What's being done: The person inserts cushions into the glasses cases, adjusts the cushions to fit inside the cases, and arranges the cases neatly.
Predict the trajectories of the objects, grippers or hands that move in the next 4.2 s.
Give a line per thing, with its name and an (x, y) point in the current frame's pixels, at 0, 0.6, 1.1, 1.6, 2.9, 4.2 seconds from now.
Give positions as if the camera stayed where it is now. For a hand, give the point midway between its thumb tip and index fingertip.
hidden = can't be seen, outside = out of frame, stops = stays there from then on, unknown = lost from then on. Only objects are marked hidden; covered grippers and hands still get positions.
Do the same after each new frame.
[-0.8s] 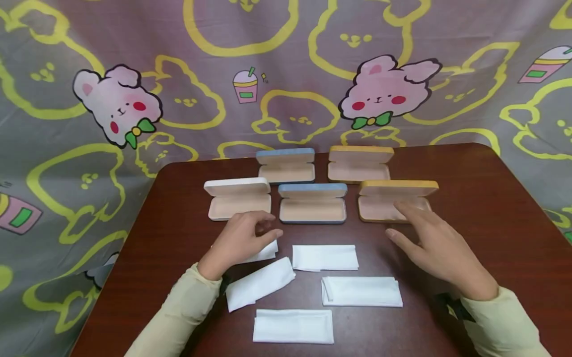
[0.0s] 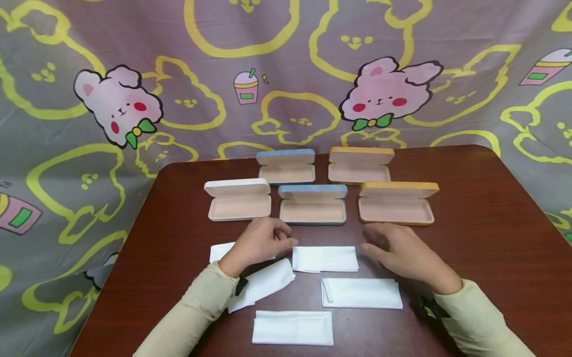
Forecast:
folded white cloth: (324, 259) (325, 260) (324, 260) (324, 259) (317, 234) (313, 211)
left hand: (293, 239) (298, 250) (296, 255) (295, 253) (291, 228) (282, 202)
right hand: (361, 240) (351, 250) (353, 253) (356, 254) (347, 231) (340, 208)

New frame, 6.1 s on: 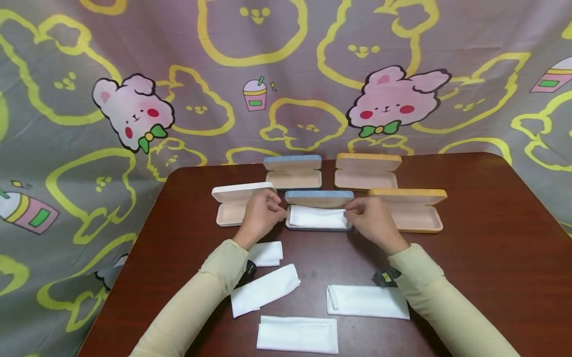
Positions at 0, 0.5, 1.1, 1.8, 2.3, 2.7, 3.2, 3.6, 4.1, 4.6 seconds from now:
left hand: (283, 208) (279, 204) (287, 202) (289, 208) (288, 215) (287, 216) (285, 218) (295, 228) (314, 246) (330, 269)
right hand: (346, 212) (361, 203) (349, 201) (352, 207) (352, 215) (353, 216) (354, 217) (364, 229) (375, 252) (389, 278)

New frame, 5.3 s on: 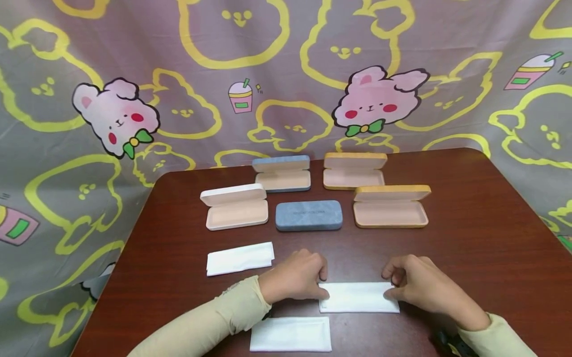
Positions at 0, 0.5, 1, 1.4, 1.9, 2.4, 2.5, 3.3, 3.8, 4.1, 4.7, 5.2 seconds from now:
folded white cloth: (359, 297) (359, 299) (359, 298) (359, 294) (363, 280) (373, 258) (376, 251) (393, 227) (395, 221) (395, 217) stops
left hand: (324, 290) (322, 295) (322, 295) (324, 294) (326, 280) (338, 256) (342, 250) (362, 225) (364, 217) (360, 216) stops
right hand: (385, 290) (388, 293) (393, 295) (394, 291) (397, 277) (406, 256) (409, 249) (425, 223) (427, 216) (425, 212) stops

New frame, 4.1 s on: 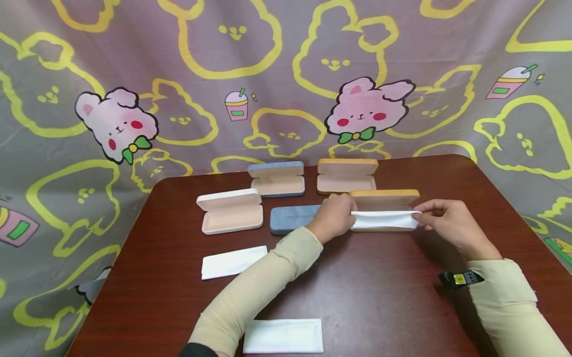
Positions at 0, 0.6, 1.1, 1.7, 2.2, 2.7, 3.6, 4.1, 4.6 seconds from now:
left hand: (352, 219) (353, 213) (352, 216) (351, 217) (347, 214) (349, 204) (353, 202) (354, 205) (356, 207)
right hand: (414, 215) (414, 214) (414, 214) (411, 212) (412, 211) (424, 203) (416, 202) (417, 205) (418, 208)

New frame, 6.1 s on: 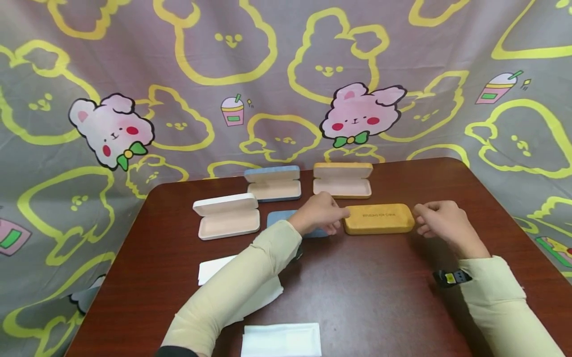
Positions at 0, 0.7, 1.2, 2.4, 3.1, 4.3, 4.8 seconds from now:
folded white cloth: (282, 340) (282, 340) (282, 340) (280, 340) (281, 340) (284, 337) (282, 313)
left hand: (346, 219) (327, 247) (315, 273) (264, 329) (252, 332) (257, 339) (254, 320)
right hand: (416, 210) (380, 231) (354, 257) (316, 325) (316, 331) (310, 330) (309, 306)

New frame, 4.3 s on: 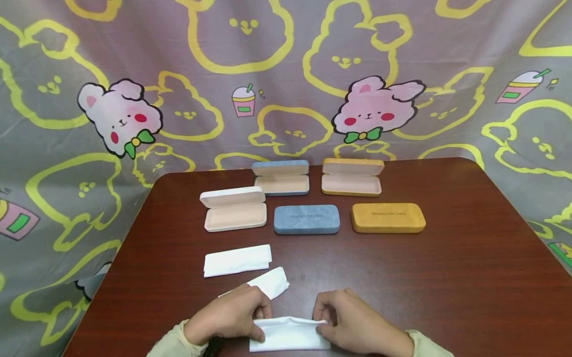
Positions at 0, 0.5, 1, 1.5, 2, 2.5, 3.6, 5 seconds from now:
folded white cloth: (290, 334) (289, 310) (278, 275) (260, 253) (242, 232) (233, 219) (230, 215) (233, 214)
left hand: (263, 335) (261, 316) (253, 279) (237, 252) (220, 232) (212, 220) (211, 215) (205, 213)
right hand: (318, 329) (318, 305) (304, 268) (286, 244) (264, 224) (254, 213) (252, 208) (260, 204)

